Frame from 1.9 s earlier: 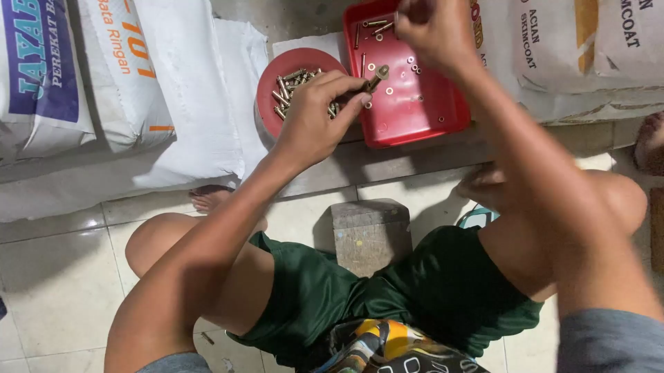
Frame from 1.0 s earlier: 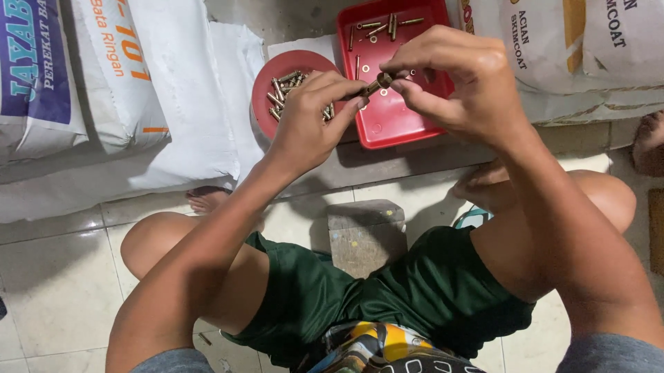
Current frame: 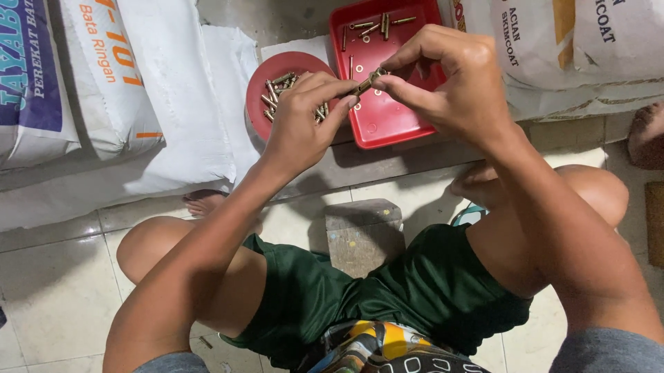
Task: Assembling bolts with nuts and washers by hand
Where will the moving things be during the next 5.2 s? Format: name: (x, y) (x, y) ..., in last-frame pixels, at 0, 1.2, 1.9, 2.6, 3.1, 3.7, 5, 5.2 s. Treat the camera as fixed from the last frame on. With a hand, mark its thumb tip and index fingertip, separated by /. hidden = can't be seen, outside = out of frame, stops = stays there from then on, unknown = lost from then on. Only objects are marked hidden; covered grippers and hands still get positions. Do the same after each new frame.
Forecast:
brass anchor bolt: (365, 84) (366, 86) (370, 88) (365, 86) (354, 80) (319, 74) (300, 86) (297, 86)
small hex nut: (378, 75) (378, 78) (383, 79) (379, 77) (363, 71) (329, 67) hidden hidden
left hand: (351, 103)/(357, 88) (352, 104)/(358, 89) (354, 106)/(362, 91) (349, 104)/(355, 91) (340, 100)/(343, 88) (307, 88)/(310, 83) (288, 98)/(291, 91) (288, 98)/(290, 92)
right hand: (381, 81)/(398, 70) (386, 87)/(382, 67) (386, 81)/(394, 67) (390, 62)/(415, 73) (377, 79)/(364, 46) (336, 64)/(346, 76) (315, 85)/(310, 82) (308, 85)/(312, 87)

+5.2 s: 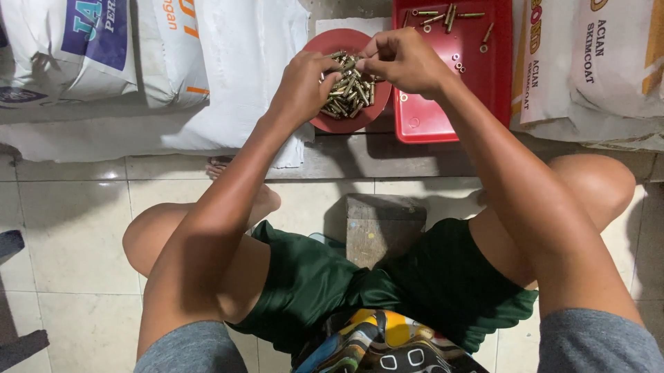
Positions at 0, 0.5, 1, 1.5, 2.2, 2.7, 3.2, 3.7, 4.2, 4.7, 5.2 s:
brass anchor bolt: (434, 20) (434, 20) (434, 20) (434, 20) (434, 20) (434, 20) (437, 47) (440, 75) (444, 101) (450, 56) (500, 16)
brass anchor bolt: (452, 20) (452, 20) (452, 20) (452, 20) (462, 7) outside (470, 14) (465, 22) stops
left hand: (336, 76)/(338, 70) (333, 74)/(335, 63) (345, 78)/(348, 55) (414, 39)/(415, 29) (406, 45)/(405, 37) (401, 45)/(400, 43) (424, 75)/(420, 62) (430, 114)/(433, 98) (407, 106)/(410, 96) (411, 55)/(423, 35) (437, 23)/(445, 10)
right hand: (360, 66)/(363, 68) (356, 61)/(363, 73) (453, 7)/(460, 23) (466, 55)/(464, 34) (431, 41)/(429, 19) (433, 46)/(441, 27) (448, 58)/(450, 40) (460, 108)/(457, 106) (442, 107)/(442, 100) (428, 66)/(426, 59) (462, 47)/(463, 30)

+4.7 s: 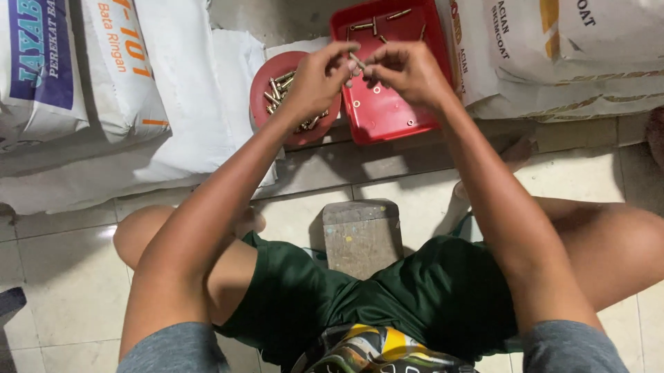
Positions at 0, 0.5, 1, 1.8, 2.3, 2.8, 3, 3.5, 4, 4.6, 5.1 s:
brass anchor bolt: (358, 62) (371, 41) (371, 59) (365, 56) (353, 60) (347, 67) (353, 71) (352, 77) (352, 56) (373, 59) (370, 55)
flat metal washer: (377, 89) (377, 89) (377, 89) (377, 89) (377, 89) (377, 89) (377, 89) (378, 62) (379, 29) (383, 47) (375, 48)
left hand: (350, 67)/(357, 49) (361, 36)/(368, 24) (369, 67)/(373, 48) (361, 68)/(368, 59) (354, 74)/(361, 68) (348, 77)/(350, 73) (349, 82)/(351, 77) (347, 87)/(351, 77) (352, 67)/(355, 58) (371, 68)/(377, 58) (369, 66)/(373, 58)
right hand: (368, 75)/(366, 69) (386, 54)/(383, 38) (389, 84)/(369, 30) (376, 46)/(374, 22) (362, 50)/(362, 44) (387, 71)/(389, 71) (397, 85)/(403, 77) (397, 86)/(400, 78) (384, 32)/(386, 23) (393, 48)/(392, 41) (398, 62)/(403, 64)

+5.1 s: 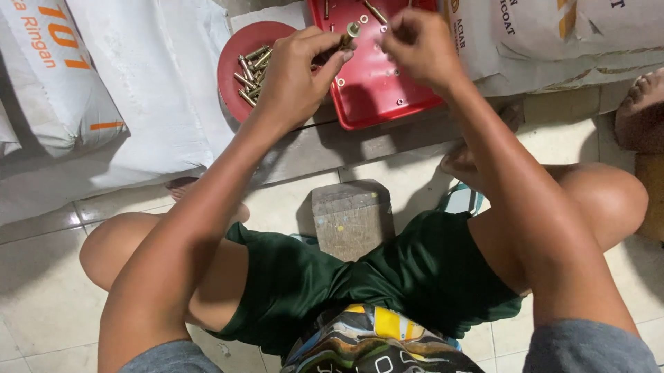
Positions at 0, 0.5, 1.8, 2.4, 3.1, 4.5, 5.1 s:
brass anchor bolt: (347, 40) (342, 49) (365, 62) (372, 62) (360, 57) (288, 71) (289, 68)
flat metal washer: (353, 29) (352, 40) (377, 57) (382, 56) (370, 51) hidden hidden
small hex nut: (399, 102) hidden (379, 55) (386, 54) (374, 47) hidden hidden
left hand: (345, 55)/(350, 44) (340, 61)/(346, 47) (353, 75)/(363, 61) (361, 75)/(368, 64) (353, 72)/(356, 62) (282, 87)/(284, 78) (280, 88)/(283, 77)
right hand: (381, 39)/(387, 42) (413, 97)/(411, 94) (399, 67)/(384, 48) (408, 55)/(399, 40) (384, 63)/(370, 23) (307, 67)/(294, 45) (300, 39)/(312, 54)

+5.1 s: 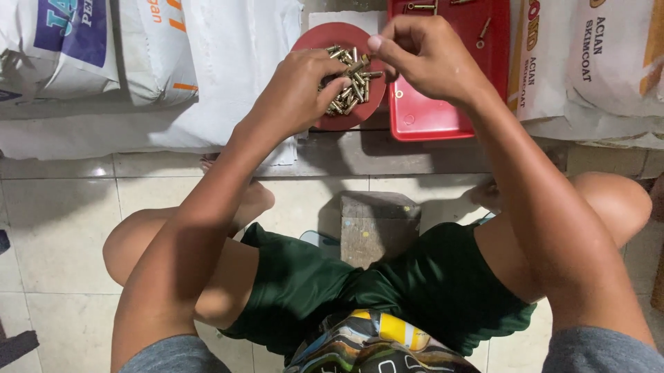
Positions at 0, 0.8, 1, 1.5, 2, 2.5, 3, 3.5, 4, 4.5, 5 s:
brass anchor bolt: (355, 67) (347, 63) (342, 70) hidden hidden hidden hidden hidden hidden hidden hidden
brass anchor bolt: (451, 34) (451, 34) (451, 34) (451, 34) (451, 34) (473, 18) (468, 18) outside hidden hidden hidden
left hand: (342, 84)/(346, 75) (336, 80)/(339, 73) (332, 82)/(338, 77) (312, 79)/(306, 46) (374, 63)/(374, 52) (395, 29)/(398, 14) (404, 46)/(408, 29) (431, 3)/(435, 8) (441, 39)/(449, 38) (439, 51)/(447, 48) (446, 25)/outside
right hand: (374, 43)/(379, 59) (359, 67)/(358, 62) (353, 70)/(358, 72) (405, 45)/(413, 29) (449, 72)/(452, 66) (433, 62)/(435, 44) (430, 55)/(432, 46) (434, 27)/(438, 20) (445, 83)/outside (442, 64)/(464, 6) (475, 36)/(477, 23)

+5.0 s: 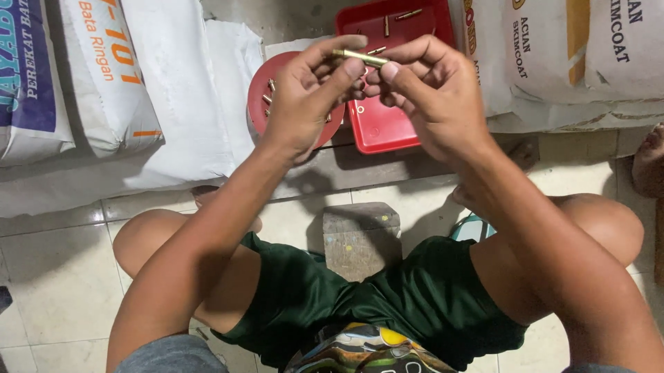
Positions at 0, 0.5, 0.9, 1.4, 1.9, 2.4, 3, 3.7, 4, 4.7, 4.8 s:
brass anchor bolt: hidden hidden (318, 91) (300, 92) (306, 72) (311, 72) (341, 89) (384, 108) (390, 97) (328, 43) (324, 39)
flat metal washer: (360, 109) (360, 109) (360, 109) (360, 109) (360, 109) (365, 93) (375, 60) (377, 80) (376, 67) (346, 68) (347, 68)
left hand: (356, 68)/(363, 39) (351, 75)/(368, 72) (344, 82)/(358, 81) (335, 101)/(345, 86) (333, 99)/(340, 89) (336, 99)/(343, 88) (351, 97)/(353, 84) (362, 101)/(370, 92) (366, 89)/(368, 82) (331, 89)/(340, 76) (330, 88)/(339, 76)
right hand: (389, 73)/(389, 60) (362, 91)/(371, 88) (349, 96)/(339, 46) (375, 99)/(379, 91) (370, 109)/(370, 104) (367, 114)/(366, 109) (385, 59)/(383, 50) (378, 75)/(380, 71) (395, 48)/(392, 40) (416, 84)/(420, 75) (418, 82)/(421, 76)

